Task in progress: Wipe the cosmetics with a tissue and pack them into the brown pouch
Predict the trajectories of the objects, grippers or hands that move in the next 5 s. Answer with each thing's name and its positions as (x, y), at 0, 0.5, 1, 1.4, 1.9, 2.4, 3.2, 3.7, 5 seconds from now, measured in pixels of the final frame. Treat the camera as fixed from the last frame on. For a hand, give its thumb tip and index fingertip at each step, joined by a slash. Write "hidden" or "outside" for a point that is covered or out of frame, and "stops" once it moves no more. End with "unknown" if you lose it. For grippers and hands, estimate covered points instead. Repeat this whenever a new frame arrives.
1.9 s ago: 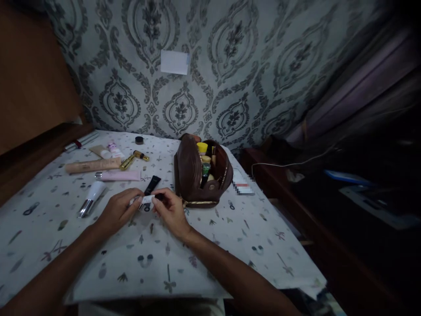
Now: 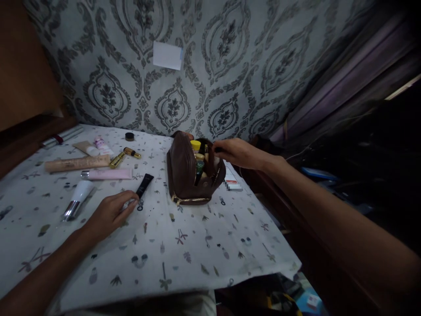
slim white tube with black cap: (216, 158) (215, 163) hidden hidden hidden hidden (213, 166) stops
white tissue: (128, 205) (128, 205) (129, 207) (129, 207) (128, 207) (128, 199) (131, 194) (145, 203) (135, 198)
black tube with silver cap: (143, 187) (143, 187) (143, 187) (143, 187) (143, 187) (143, 187) (153, 180) (147, 181) (136, 183)
left hand: (137, 201)/(138, 204) (137, 201)/(138, 204) (138, 203)/(138, 206) (138, 203)/(139, 205) (138, 203)/(139, 205) (141, 199)/(132, 197) (138, 185)/(135, 180) (151, 189)/(149, 180) (144, 186)/(139, 181)
right hand: (216, 153)/(213, 154) (214, 159)/(211, 160) (211, 164)/(208, 165) (214, 165)/(210, 163) (213, 163)/(210, 162) (209, 163)/(204, 165) (149, 185)/(147, 188) (148, 190)/(145, 195) (141, 205)/(144, 195)

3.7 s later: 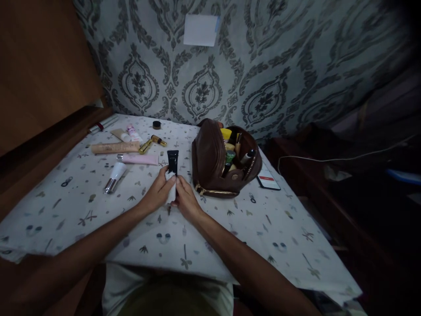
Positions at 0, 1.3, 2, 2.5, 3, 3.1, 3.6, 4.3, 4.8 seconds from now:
white tissue: (170, 189) (162, 183) (151, 181) (142, 175) (142, 166) (142, 165) hidden hidden (145, 185)
black tube with silver cap: (173, 168) (163, 168) (157, 177) (153, 176) (155, 175) (156, 177) (154, 168) (162, 181) (169, 176)
left hand: (177, 176)/(175, 167) (170, 172)/(165, 167) (151, 155)/(153, 159) (146, 153)/(142, 155) unknown
right hand: (174, 176)/(170, 181) (167, 190)/(169, 181) (160, 189)/(160, 187) (158, 194)/(159, 184) (161, 194)/(159, 181) (160, 194)/(159, 180) (163, 194)/(163, 188) (171, 183)/(166, 178) (175, 178)/(178, 173)

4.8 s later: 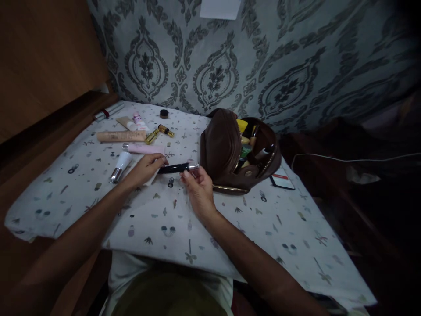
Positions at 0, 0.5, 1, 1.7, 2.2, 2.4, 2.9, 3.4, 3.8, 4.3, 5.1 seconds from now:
white tissue: (151, 176) (162, 175) (163, 168) (169, 182) (175, 177) (178, 176) (172, 173) (173, 170) (173, 168) (162, 160) (168, 162)
black tube with silver cap: (176, 169) (176, 185) (173, 183) (175, 186) (175, 184) (183, 177) (178, 180) (174, 181) (176, 182) (280, 115) (265, 141)
left hand: (167, 159)/(167, 167) (168, 154)/(171, 154) (174, 163)/(175, 166) (173, 161)/(177, 158) (172, 165)/(175, 161) (177, 167)/(176, 158) (177, 164)/(180, 165) unknown
right hand: (184, 171)/(186, 166) (175, 177)/(174, 181) (167, 190)/(167, 184) (172, 179)/(172, 179) (169, 181)/(171, 172) (176, 175)/(178, 167) (171, 180)/(173, 163) (169, 184)/(183, 158) (173, 178)/(179, 161) (266, 115)/(271, 106) (259, 136)/(265, 134)

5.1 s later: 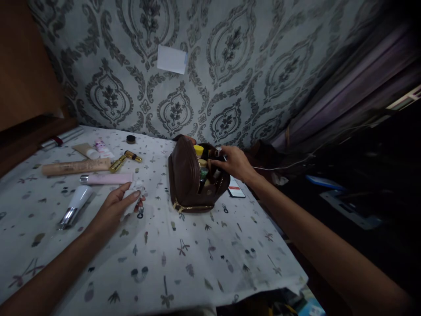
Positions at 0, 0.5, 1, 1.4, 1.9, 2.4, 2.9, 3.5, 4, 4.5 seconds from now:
white tissue: (135, 193) (135, 194) (137, 195) (137, 193) (137, 193) (138, 194) (139, 195) (141, 197) stops
left hand: (144, 190)/(141, 189) (146, 191)/(143, 188) (146, 192)/(143, 192) (146, 192)/(142, 188) (147, 192)/(144, 193) (149, 195)/(145, 193) (151, 196)/(146, 195) (151, 198)/(147, 196) (152, 199)/(146, 200) (152, 200)/(148, 201)
right hand: (211, 160)/(216, 158) (207, 154)/(209, 152) (212, 148)/(209, 149) (213, 154)/(205, 153) (214, 152)/(206, 152) (214, 151)/(205, 152) (212, 155)/(206, 152) (214, 167)/(205, 150) (211, 167)/(206, 156) (209, 160)/(209, 159)

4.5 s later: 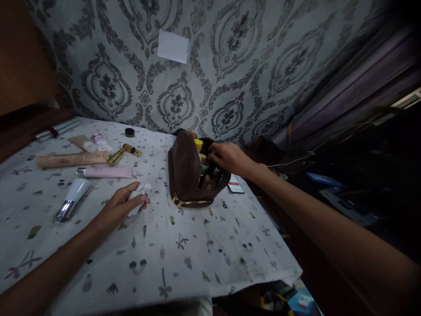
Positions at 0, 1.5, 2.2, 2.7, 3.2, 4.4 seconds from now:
white tissue: (141, 192) (141, 196) (144, 195) (132, 190) (119, 185) hidden
right hand: (210, 155)/(210, 153) (221, 144)/(224, 155) unknown

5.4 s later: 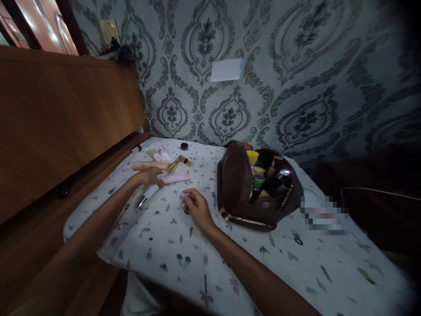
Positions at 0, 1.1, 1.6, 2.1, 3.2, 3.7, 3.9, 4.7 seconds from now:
pink tube with silver cap: (174, 178) (183, 187) (173, 180) (175, 185) (176, 188) (176, 188) (176, 188) hidden
silver bottle with red band: (141, 147) (141, 147) (141, 146) (143, 144) (146, 143) (151, 169) (152, 173) (180, 200)
left hand: (164, 184)/(164, 176) (167, 167)/(170, 165) (142, 149)/(140, 148) (138, 147)/(135, 147) (144, 151)/(142, 147) (139, 174)/(143, 167) (140, 178)/(144, 169) (170, 171)/(170, 177)
right hand: (184, 196)/(182, 194) (182, 187)/(183, 194) (167, 187)/(173, 187) (172, 196)/(176, 191) (181, 203)/(181, 202) (180, 207)/(179, 205) (179, 209)/(179, 206) (187, 202)/(183, 202)

